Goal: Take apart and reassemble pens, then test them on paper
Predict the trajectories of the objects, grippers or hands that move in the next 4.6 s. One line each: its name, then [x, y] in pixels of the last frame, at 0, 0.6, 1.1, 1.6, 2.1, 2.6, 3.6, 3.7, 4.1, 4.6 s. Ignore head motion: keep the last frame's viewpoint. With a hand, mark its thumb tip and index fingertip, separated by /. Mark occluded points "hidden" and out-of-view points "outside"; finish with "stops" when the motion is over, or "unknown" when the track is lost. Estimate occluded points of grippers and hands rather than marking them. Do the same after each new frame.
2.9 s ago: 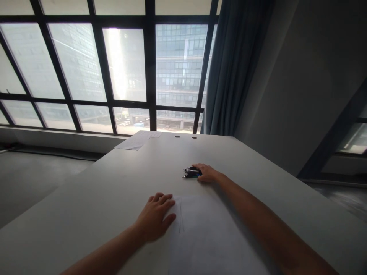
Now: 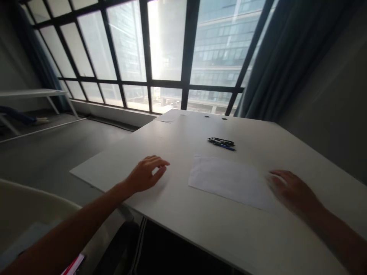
blue pen: [225, 147] [225, 147] [225, 147] [225, 147] [224, 145] [236, 149] [222, 151] [222, 151] [223, 154] [215, 150]
left hand: [166, 167]/[169, 166] [197, 165]/[199, 155] [197, 163]/[197, 156] [196, 162]/[196, 154] [195, 166]/[198, 158] [197, 162]/[199, 155] [211, 153]/[208, 153] [212, 154]/[210, 154] [218, 160]/[218, 158] [214, 156]/[217, 153]
right hand: [273, 176]/[268, 174] [263, 182]/[257, 175] [263, 170]/[266, 166] [263, 165]/[266, 166] [231, 152]/[231, 150] [245, 156]/[244, 159] [229, 156]/[227, 155] [231, 155]/[229, 154] [226, 157]/[223, 154] [228, 155]/[223, 152]

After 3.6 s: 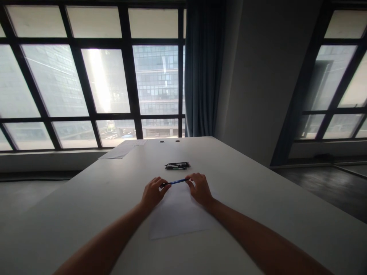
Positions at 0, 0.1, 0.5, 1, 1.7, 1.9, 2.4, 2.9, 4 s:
blue pen: [176, 182] [176, 182] [177, 185] [169, 185] [175, 181] [175, 184] [175, 187] [176, 187] [177, 184]
left hand: [170, 184]/[168, 185] [171, 184]/[170, 185] [177, 191]/[177, 188] [173, 186]/[175, 182] [174, 185]/[181, 182] [176, 186]/[180, 182] [178, 196]/[175, 188] [174, 189]/[178, 186] [177, 186]/[172, 184]
right hand: [187, 180]/[185, 180] [189, 179]/[186, 178] [185, 183]/[182, 180] [186, 180]/[181, 178] [185, 182]/[181, 181] [185, 183]/[183, 184] [184, 195]/[183, 189] [186, 189]/[182, 187] [188, 184]/[186, 183]

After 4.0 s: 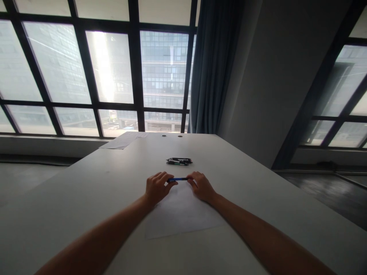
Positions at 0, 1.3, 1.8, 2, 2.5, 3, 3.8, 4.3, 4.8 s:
left hand: [178, 182]/[173, 179] [179, 187]/[183, 184] [180, 186]/[181, 182] [179, 185]/[177, 185] [177, 184]/[176, 186] [178, 182]/[176, 181] [175, 183]/[175, 184] stops
right hand: [189, 180]/[186, 179] [187, 181]/[187, 188] [186, 179]/[186, 189] [185, 180]/[187, 189] [184, 184]/[186, 187] [186, 179]/[184, 185] [185, 181]/[185, 187] [183, 183]/[182, 182] [186, 183]/[184, 183]

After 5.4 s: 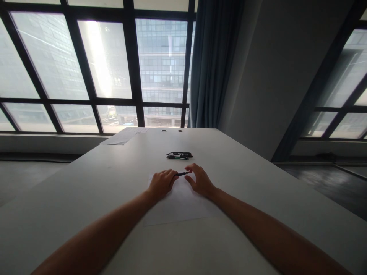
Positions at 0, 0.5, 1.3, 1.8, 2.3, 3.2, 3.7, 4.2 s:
blue pen: [175, 176] [175, 176] [174, 176] [172, 173] [170, 168] [171, 172] [174, 180] [174, 180]
left hand: [178, 177]/[177, 176] [178, 177]/[177, 175] [178, 177]/[177, 176] [170, 175]/[173, 172] [170, 169]/[172, 164] [174, 173]/[173, 170] [177, 180]/[181, 178] [178, 180]/[182, 177]
right hand: [185, 175]/[185, 171] [187, 173]/[186, 174] [188, 174]/[186, 174] [191, 172]/[189, 171] [191, 171]/[188, 170] [188, 172]/[187, 171] [183, 177]/[181, 178] [184, 176]/[180, 177]

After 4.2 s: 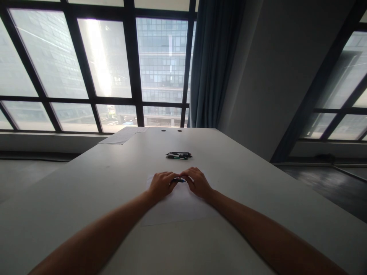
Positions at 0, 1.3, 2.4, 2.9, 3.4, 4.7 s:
blue pen: [173, 180] [173, 183] [171, 179] [171, 177] [167, 177] [160, 178]
left hand: [177, 180]/[181, 177] [179, 187]/[181, 185] [178, 179]/[176, 179] [177, 177]/[179, 175] [175, 179]/[181, 172] [176, 177]/[176, 178]
right hand: [183, 176]/[179, 177] [197, 165]/[197, 165] [201, 165]/[196, 165] [186, 171]/[183, 170] [185, 175]/[183, 176] [186, 176]/[184, 176]

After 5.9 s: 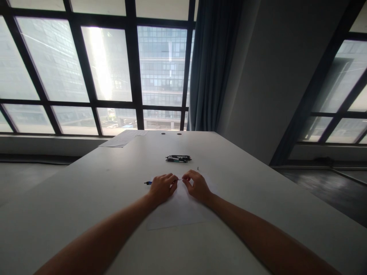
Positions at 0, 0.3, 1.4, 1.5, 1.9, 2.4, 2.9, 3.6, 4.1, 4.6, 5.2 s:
right hand: [184, 179]/[183, 180] [185, 179]/[184, 180] [182, 180]/[182, 181] [182, 179]/[182, 180] [183, 180]/[183, 180] [200, 166]/[199, 167] [196, 168]/[195, 169] [181, 180]/[180, 180] [185, 177]/[184, 178] [186, 176]/[185, 177] [192, 174]/[190, 175]

